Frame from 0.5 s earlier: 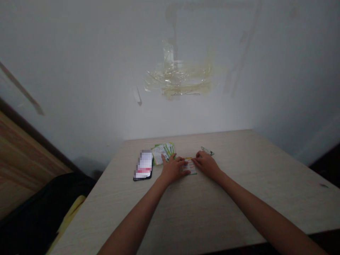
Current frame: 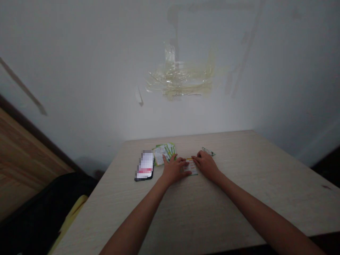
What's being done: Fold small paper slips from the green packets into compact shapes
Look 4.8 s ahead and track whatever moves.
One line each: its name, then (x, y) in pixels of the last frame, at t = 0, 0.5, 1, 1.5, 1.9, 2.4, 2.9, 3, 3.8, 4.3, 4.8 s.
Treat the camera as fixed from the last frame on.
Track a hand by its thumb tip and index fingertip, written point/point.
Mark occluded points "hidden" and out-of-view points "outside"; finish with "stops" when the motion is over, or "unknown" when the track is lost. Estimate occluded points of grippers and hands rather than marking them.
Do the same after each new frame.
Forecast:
right hand: (194, 160)/(192, 157) (196, 162)/(194, 163) (197, 164)/(196, 168) (196, 162)/(193, 163) (196, 165)/(195, 168) (199, 170)/(198, 173) (200, 172)/(199, 175) (199, 172)/(198, 175) (197, 165)/(195, 167) (194, 160)/(192, 158) (193, 160)/(191, 155)

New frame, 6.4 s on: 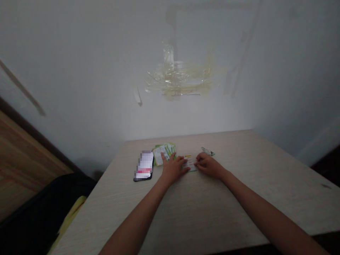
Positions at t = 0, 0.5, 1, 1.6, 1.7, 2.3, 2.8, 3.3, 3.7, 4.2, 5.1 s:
right hand: (197, 166)/(197, 169) (199, 170)/(198, 172) (198, 171)/(199, 172) (199, 166)/(196, 168) (198, 167)/(196, 168) (196, 163)/(194, 164) (195, 160)/(192, 158) (194, 159)/(191, 156) (195, 160)/(191, 157) (195, 162)/(194, 164) (197, 169)/(197, 171)

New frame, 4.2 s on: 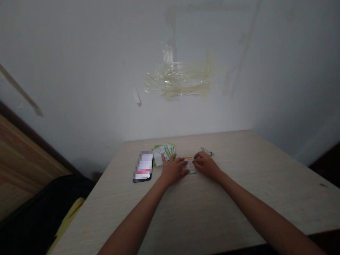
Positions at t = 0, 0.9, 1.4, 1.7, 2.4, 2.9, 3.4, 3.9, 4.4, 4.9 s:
right hand: (195, 162)/(193, 164) (197, 169)/(197, 172) (198, 173)/(197, 175) (198, 174)/(198, 177) (196, 169)/(197, 171) (195, 164)/(194, 166) (194, 160)/(193, 161) (194, 159)/(191, 157) (194, 160)/(191, 156) (194, 162)/(193, 162)

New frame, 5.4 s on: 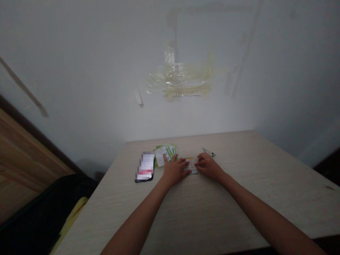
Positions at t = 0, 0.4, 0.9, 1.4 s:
right hand: (197, 166)/(195, 167) (199, 170)/(197, 171) (201, 175)/(198, 175) (199, 172)/(198, 173)

